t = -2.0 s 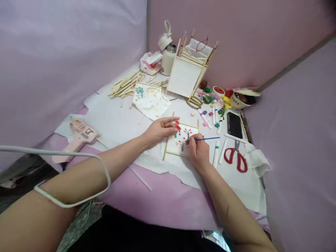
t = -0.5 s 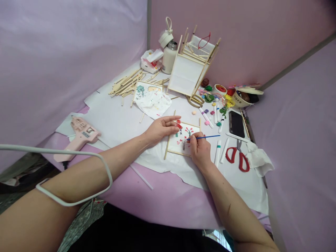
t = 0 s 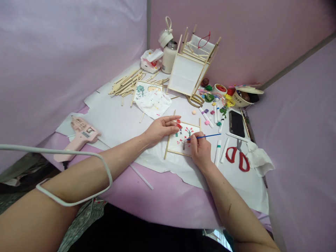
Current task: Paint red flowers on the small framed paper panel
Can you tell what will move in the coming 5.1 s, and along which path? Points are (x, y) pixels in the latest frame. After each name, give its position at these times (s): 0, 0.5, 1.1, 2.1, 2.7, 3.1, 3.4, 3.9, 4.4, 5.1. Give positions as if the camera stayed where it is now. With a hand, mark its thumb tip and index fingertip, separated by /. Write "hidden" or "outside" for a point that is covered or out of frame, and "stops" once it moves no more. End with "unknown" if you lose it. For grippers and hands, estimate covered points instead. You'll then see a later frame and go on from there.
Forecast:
blue paintbrush: (203, 137) (201, 136) (202, 135) (201, 135) (202, 135) (201, 136) (202, 136) (204, 136) (217, 144) (216, 152)
small red paint pot with flip lid: (179, 125) (179, 125) (179, 125) (179, 125) (179, 125) (179, 124) (179, 124) (179, 125) (179, 125) (182, 132)
left hand: (179, 130)/(181, 118) (180, 130)/(181, 118) (180, 130)/(181, 117) (180, 130)/(181, 117) (180, 130)/(181, 117) (180, 130)/(181, 117) (180, 130)/(180, 117) (180, 130)/(181, 118) (180, 131)/(182, 118) (182, 140)/(187, 125)
right hand: (192, 136)/(190, 139) (191, 136)/(189, 140) (193, 134)/(189, 139) (192, 135)/(190, 139) (192, 135)/(190, 139) (192, 135)/(190, 139) (192, 135)/(190, 139) (194, 135)/(191, 137) (207, 139)/(200, 140) (201, 146)/(197, 142)

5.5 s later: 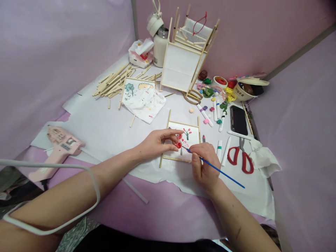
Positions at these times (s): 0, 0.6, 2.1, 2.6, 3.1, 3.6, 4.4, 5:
blue paintbrush: (211, 165) (225, 168) (200, 148) stops
small red paint pot with flip lid: (178, 142) (179, 139) (176, 133) stops
left hand: (178, 150)/(184, 133) (178, 148)/(183, 131) (177, 140)/(179, 124) stops
right hand: (193, 155)/(189, 155) (207, 157)/(201, 154) (189, 146)/(184, 148) stops

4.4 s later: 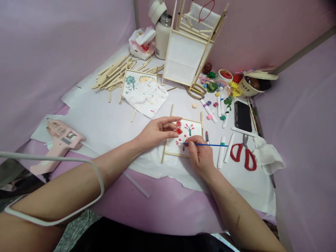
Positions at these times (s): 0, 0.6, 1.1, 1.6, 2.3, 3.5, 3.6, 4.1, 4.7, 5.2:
blue paintbrush: (203, 145) (203, 144) (200, 148) (201, 149) (202, 147) (227, 162) (223, 160) (216, 159) (213, 151) (202, 149)
small red paint pot with flip lid: (179, 128) (179, 128) (179, 128) (179, 128) (179, 129) (180, 131) (180, 133) (181, 135) (180, 131) (180, 130)
left hand: (180, 136)/(182, 119) (180, 136)/(182, 120) (180, 136)/(182, 119) (180, 136)/(182, 119) (180, 136)/(182, 119) (180, 140)/(184, 122) (180, 141)/(185, 124) (181, 144)/(187, 127) (181, 140)/(183, 122) (181, 139)/(184, 122)
right hand: (190, 142)/(186, 145) (190, 142)/(186, 145) (187, 145)/(184, 147) (188, 146)/(185, 148) (189, 145)/(186, 146) (210, 152)/(205, 149) (207, 151)/(202, 147) (198, 149)/(192, 148) (199, 146)/(193, 147) (188, 145)/(185, 147)

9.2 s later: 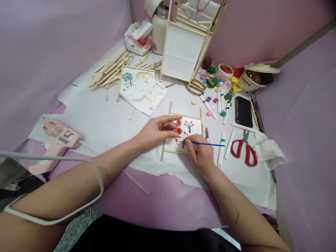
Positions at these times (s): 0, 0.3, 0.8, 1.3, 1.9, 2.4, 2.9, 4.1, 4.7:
blue paintbrush: (201, 143) (203, 143) (202, 142) (242, 152) (230, 168) (222, 163) (234, 158) (211, 138) (212, 138)
small red paint pot with flip lid: (179, 128) (179, 128) (179, 127) (179, 127) (183, 136) (182, 138) (182, 137) (180, 129) (180, 129)
left hand: (180, 136)/(183, 119) (180, 136)/(183, 119) (180, 136)/(183, 118) (180, 135)/(182, 117) (182, 145)/(188, 126) (181, 145)/(188, 128) (181, 145)/(187, 127) (181, 138)/(183, 119) (181, 138)/(183, 120)
right hand: (187, 142)/(184, 144) (187, 141)/(184, 143) (187, 141)/(184, 143) (222, 141)/(215, 141) (206, 155)/(198, 151) (200, 150)/(194, 151) (210, 146)/(202, 147) (199, 135)/(194, 137) (200, 135)/(195, 136)

